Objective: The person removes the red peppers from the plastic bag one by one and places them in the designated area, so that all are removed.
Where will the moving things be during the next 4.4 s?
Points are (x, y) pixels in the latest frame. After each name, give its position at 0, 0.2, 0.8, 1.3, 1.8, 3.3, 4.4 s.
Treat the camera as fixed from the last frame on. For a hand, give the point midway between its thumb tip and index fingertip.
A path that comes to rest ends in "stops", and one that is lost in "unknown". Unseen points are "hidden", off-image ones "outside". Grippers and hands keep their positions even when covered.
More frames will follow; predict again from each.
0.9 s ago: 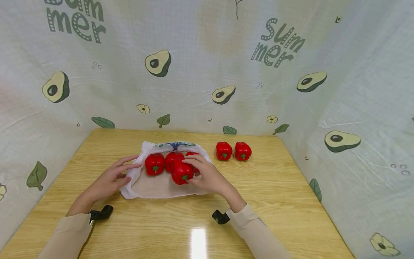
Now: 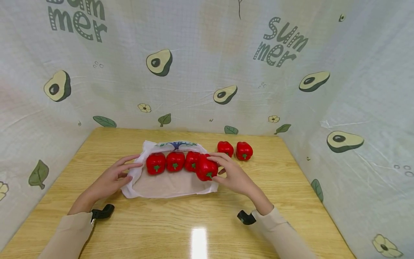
red bell pepper: (206, 168) (214, 165) (235, 163) (250, 160) (261, 154) stops
right hand: (210, 171) (218, 169) (239, 165) (256, 163) (267, 155) stops

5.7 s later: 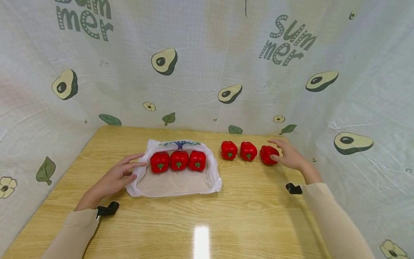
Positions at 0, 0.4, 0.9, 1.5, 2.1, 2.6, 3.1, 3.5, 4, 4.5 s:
right hand: (272, 149) (262, 150) (249, 157) (225, 162) (206, 162) (198, 160) (199, 159) (198, 160) stops

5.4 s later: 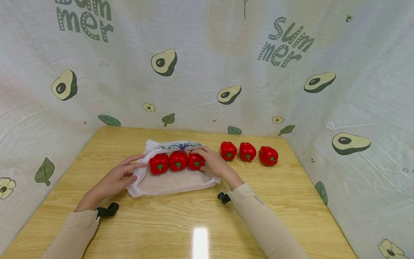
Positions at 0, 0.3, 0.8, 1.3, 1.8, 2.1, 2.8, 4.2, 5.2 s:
red bell pepper: (196, 160) (196, 162) (198, 162) (207, 160) (220, 161) (226, 163) (232, 171) stops
right hand: (196, 162) (196, 163) (198, 165) (208, 164) (222, 165) (229, 168) (235, 174) stops

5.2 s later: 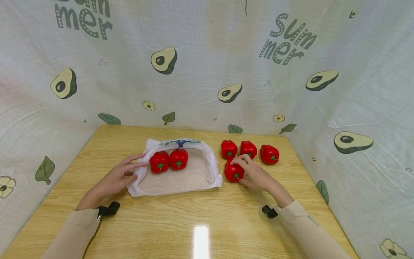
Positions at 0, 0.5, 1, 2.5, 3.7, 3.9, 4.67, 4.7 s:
right hand: (237, 174) (238, 172) (229, 163) (179, 162) stops

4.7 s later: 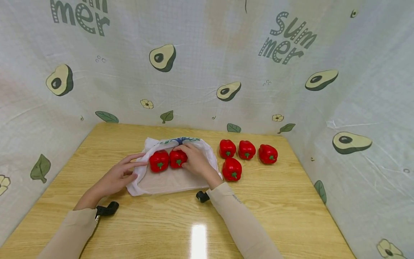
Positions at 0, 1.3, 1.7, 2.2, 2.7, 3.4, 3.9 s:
red bell pepper: (178, 159) (180, 161) (182, 161) (184, 162) (188, 163) (198, 162) (210, 161)
right hand: (178, 158) (179, 160) (181, 161) (183, 161) (188, 163) (198, 163) (212, 164)

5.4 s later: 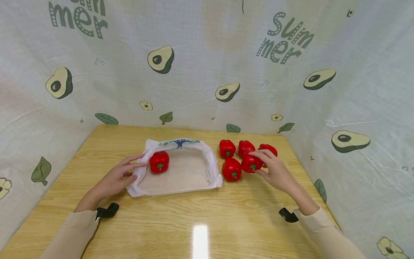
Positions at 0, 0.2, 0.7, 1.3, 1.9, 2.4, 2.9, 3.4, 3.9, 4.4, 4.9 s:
red bell pepper: (252, 163) (254, 164) (255, 167) (255, 170) stops
right hand: (256, 165) (258, 166) (260, 170) (258, 172) (258, 174) (258, 173) (258, 173) (258, 173) (259, 170) (237, 166) (212, 162)

